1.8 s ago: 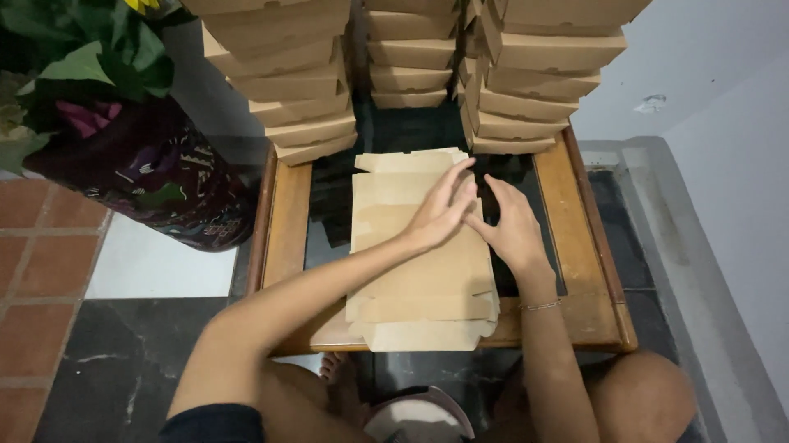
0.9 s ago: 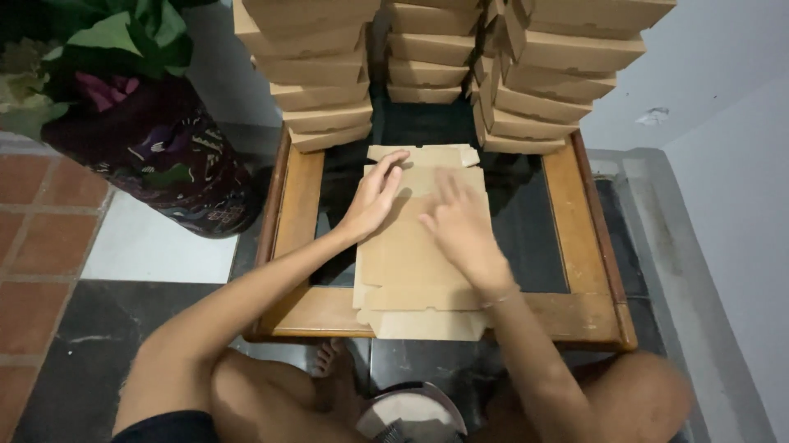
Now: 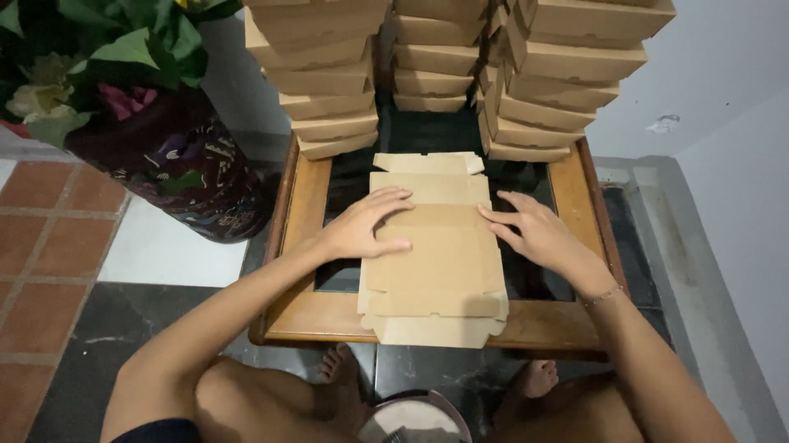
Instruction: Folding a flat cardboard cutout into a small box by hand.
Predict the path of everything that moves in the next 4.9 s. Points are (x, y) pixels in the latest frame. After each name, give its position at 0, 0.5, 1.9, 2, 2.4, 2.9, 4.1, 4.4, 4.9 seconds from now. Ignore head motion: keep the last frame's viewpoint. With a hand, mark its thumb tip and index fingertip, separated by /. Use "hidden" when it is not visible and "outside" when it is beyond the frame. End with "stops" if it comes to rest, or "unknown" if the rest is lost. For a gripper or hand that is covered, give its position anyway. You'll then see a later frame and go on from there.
brown cardboard box cutout: (433, 258) (439, 263) (449, 227) (452, 222) (456, 192) (460, 292) (446, 252) stops
left hand: (410, 248)/(414, 207) (442, 333)/(464, 243) (450, 219)/(470, 196) (443, 207)/(462, 181) (381, 141)/(406, 111) (410, 149)/(452, 185) (403, 186)/(413, 159) (406, 184)/(417, 158) (428, 188)/(436, 169)
right hand: (492, 227)/(480, 215) (488, 233)/(482, 210) (502, 214)/(502, 185) (488, 229)/(497, 190) (518, 195)/(528, 198) (522, 218)/(522, 202) (436, 278)/(430, 241) (437, 273)/(432, 229) (436, 276)/(431, 231)

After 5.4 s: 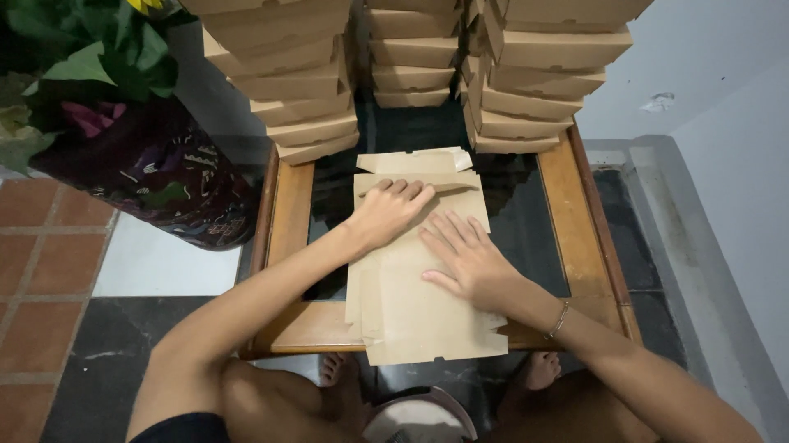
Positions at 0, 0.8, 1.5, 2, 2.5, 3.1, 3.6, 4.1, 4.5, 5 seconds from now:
left hand: (417, 204)/(427, 190) (422, 233)/(435, 198) (431, 265)/(422, 196) (466, 276)/(452, 204) (463, 285)/(468, 222) (464, 280)/(459, 235) (461, 269)/(463, 246) (466, 278)/(464, 224) (465, 276)/(467, 221) (465, 271)/(449, 245)
right hand: (422, 278)/(418, 232) (472, 203)/(460, 191) (476, 219)/(459, 199) (475, 219)/(454, 211) (479, 208)/(462, 202) (438, 205)/(423, 205) (359, 207)/(357, 202) (465, 209)/(444, 200) (508, 210)/(481, 201) (410, 214)/(397, 209)

